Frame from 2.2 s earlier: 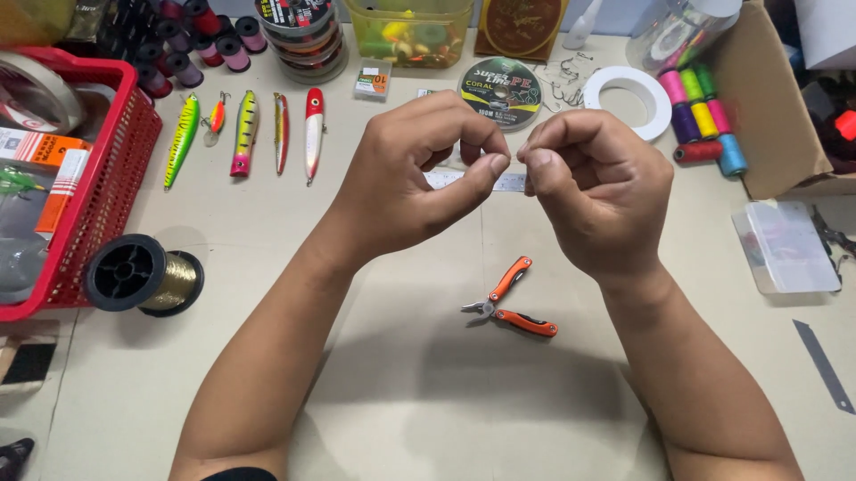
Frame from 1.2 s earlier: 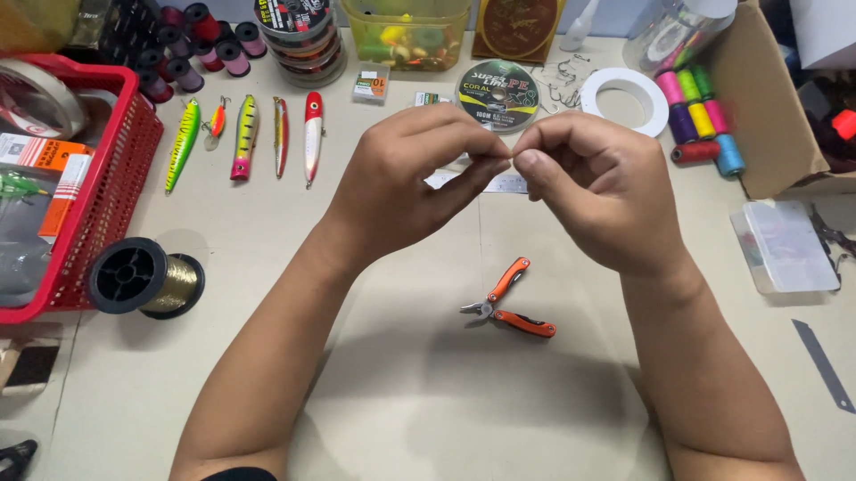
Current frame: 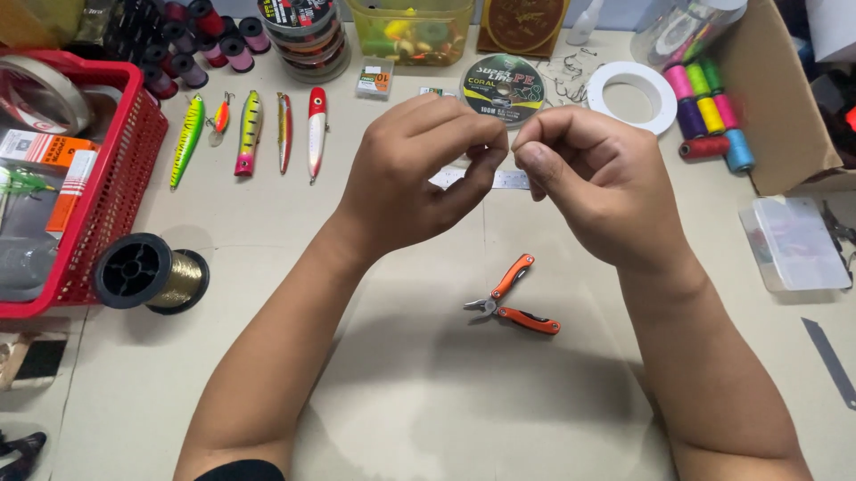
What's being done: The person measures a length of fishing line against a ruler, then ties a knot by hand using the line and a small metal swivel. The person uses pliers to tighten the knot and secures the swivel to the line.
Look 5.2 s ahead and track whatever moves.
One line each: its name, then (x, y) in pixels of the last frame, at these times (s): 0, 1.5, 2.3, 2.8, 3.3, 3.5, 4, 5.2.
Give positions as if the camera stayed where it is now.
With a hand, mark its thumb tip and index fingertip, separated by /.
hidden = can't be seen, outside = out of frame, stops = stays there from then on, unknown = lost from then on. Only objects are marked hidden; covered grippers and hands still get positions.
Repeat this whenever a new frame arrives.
thin fishing line: (511, 150) (509, 159) (510, 163) (503, 167) (502, 155) (504, 154) (511, 153) (510, 163)
left hand: (492, 144)/(496, 153) (488, 160)/(485, 163) (486, 170)/(488, 171) (485, 163)/(482, 167) (489, 148)/(481, 153) (496, 146)/(489, 151) (504, 157)/(513, 147) (506, 164)/(501, 166)
right hand: (526, 147)/(519, 150) (529, 145)/(519, 152) (531, 158)/(509, 133) (509, 159)/(524, 144) (515, 151)/(511, 151) (518, 154)/(510, 162) (526, 149)/(517, 159) (514, 168)/(509, 180)

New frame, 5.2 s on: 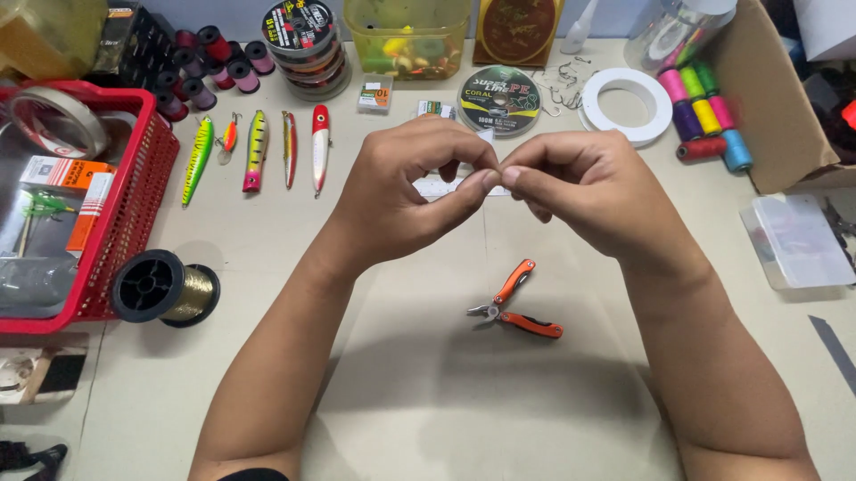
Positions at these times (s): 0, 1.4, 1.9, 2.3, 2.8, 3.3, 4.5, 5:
left hand: (496, 173)/(491, 175) (489, 176)/(485, 183) (475, 162)/(470, 168) (480, 163)/(475, 171) (483, 172)/(478, 180) (485, 170)/(479, 179) (481, 167)/(476, 174) (482, 167)/(478, 167)
right hand: (506, 175)/(502, 187) (519, 160)/(515, 168) (518, 163)/(550, 135) (508, 159)/(508, 155) (508, 164)/(520, 168) (511, 170)/(513, 171) (515, 163)/(519, 130) (511, 165)/(514, 151)

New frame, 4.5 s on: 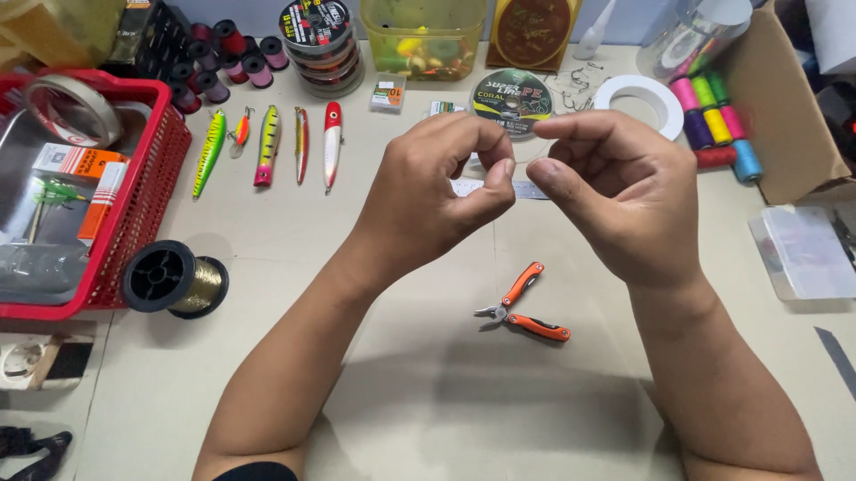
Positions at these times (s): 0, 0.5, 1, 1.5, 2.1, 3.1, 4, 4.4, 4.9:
thin fishing line: (520, 163) (521, 160) (527, 163) (518, 165) (514, 157) (524, 146) (524, 150) (520, 154) (519, 158)
left hand: (502, 168)/(497, 174) (503, 167)/(499, 167) (517, 170)/(508, 173) (503, 170)/(502, 176) (506, 165)/(500, 169) (513, 152)/(517, 152) (510, 142)/(505, 163) (511, 147)/(497, 170) (507, 165)/(503, 168)
right hand: (536, 164)/(540, 132) (531, 167)/(534, 153) (536, 166)/(536, 166) (531, 170)/(529, 165) (533, 162)/(526, 162) (538, 151)/(524, 150) (539, 159)/(520, 153) (537, 162)/(525, 169) (537, 161)/(526, 162)

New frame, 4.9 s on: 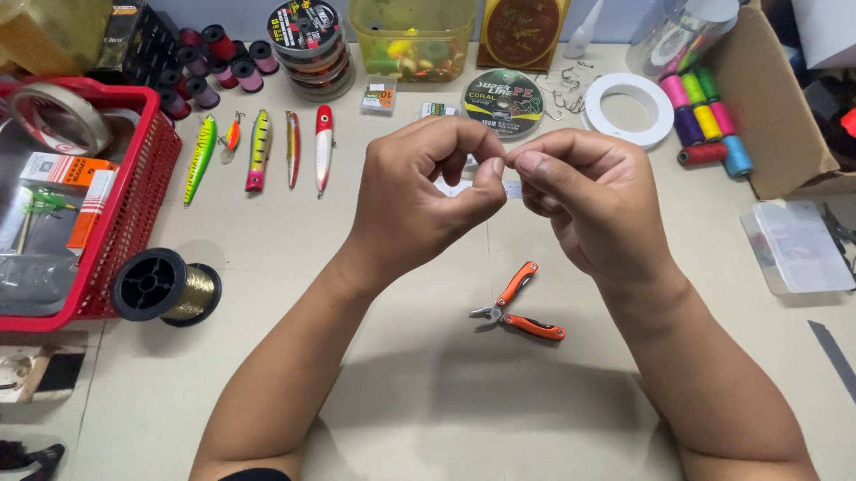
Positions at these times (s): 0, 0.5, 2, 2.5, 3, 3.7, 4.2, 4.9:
thin fishing line: (507, 159) (499, 155) (507, 178) (513, 168) (499, 172) (508, 159) (523, 144) (525, 156)
left hand: (495, 167)/(491, 170) (488, 153)/(486, 160) (490, 185)/(487, 178) (483, 176)/(486, 178) (488, 174)/(487, 176) (507, 170)/(507, 157) (500, 148)/(522, 141) (509, 154)/(508, 167)
right hand: (526, 161)/(515, 163) (525, 157)/(514, 159) (526, 175)/(516, 192) (537, 157)/(535, 162) (505, 179)/(499, 180) (517, 163)/(518, 173) (532, 149)/(518, 155) (544, 148)/(536, 155)

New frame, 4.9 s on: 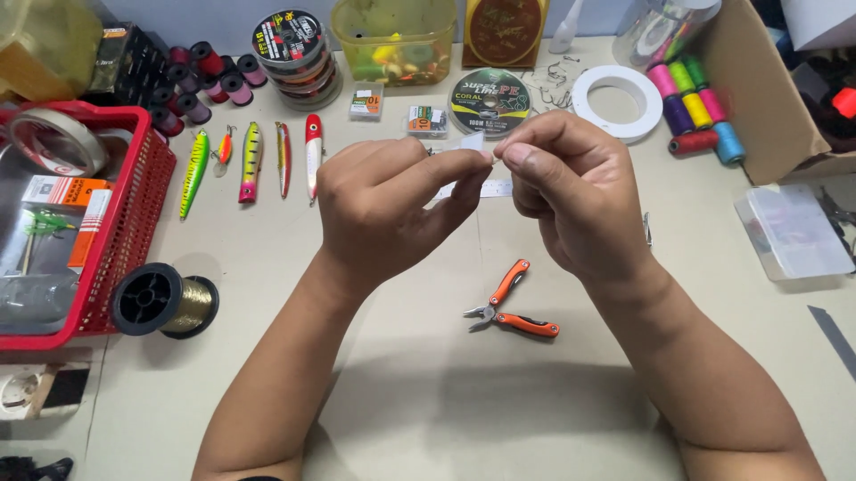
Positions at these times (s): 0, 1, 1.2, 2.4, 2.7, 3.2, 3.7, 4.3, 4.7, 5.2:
left hand: (477, 156)/(477, 169) (477, 163)/(482, 164) (492, 187)/(487, 155) (487, 178)/(487, 186) (484, 180)/(486, 181) (476, 166)/(478, 164) (479, 176)/(479, 171) (484, 177)/(483, 163) (476, 168)/(478, 158) (461, 167)/(464, 174)
right hand: (514, 149)/(508, 155) (535, 143)/(522, 155) (531, 147)/(518, 155) (516, 156)/(509, 168) (520, 151)/(512, 159) (518, 151)/(513, 168) (513, 150)/(510, 161) (511, 140)/(507, 145) (512, 141)/(508, 140) (502, 142)/(495, 141)

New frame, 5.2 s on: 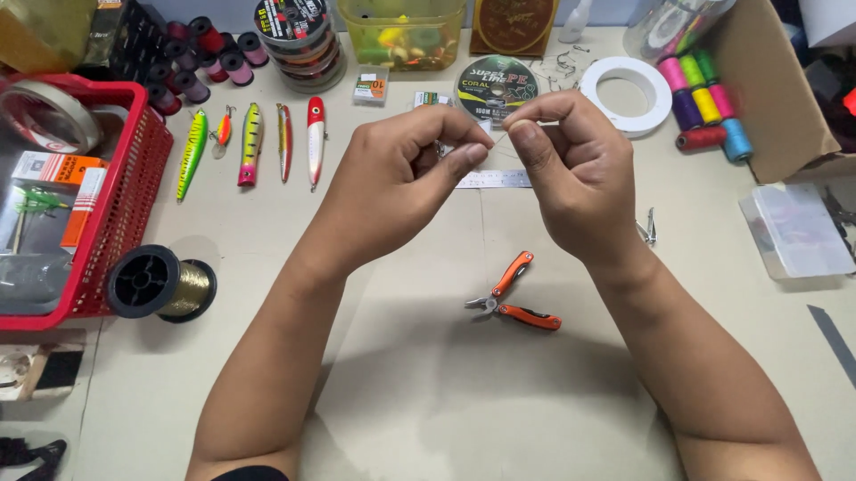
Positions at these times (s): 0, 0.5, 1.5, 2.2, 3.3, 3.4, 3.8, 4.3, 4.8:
thin fishing line: (499, 142) (505, 138) (505, 140) (491, 144) (481, 176) (473, 190) (472, 215) stops
left hand: (478, 151)/(481, 159) (496, 154)/(485, 141) (491, 156)/(489, 161) (485, 149)/(479, 154) (467, 180)/(473, 174) (460, 198)/(466, 190) (453, 224)/(456, 220) stops
right hand: (521, 127)/(512, 126) (530, 124)/(521, 133) (523, 136)/(518, 131) (499, 148)/(504, 146) (492, 172)/(481, 175) (479, 187)/(473, 182) (486, 199)/(475, 197) (482, 208)/(468, 164) (476, 219)/(468, 159)

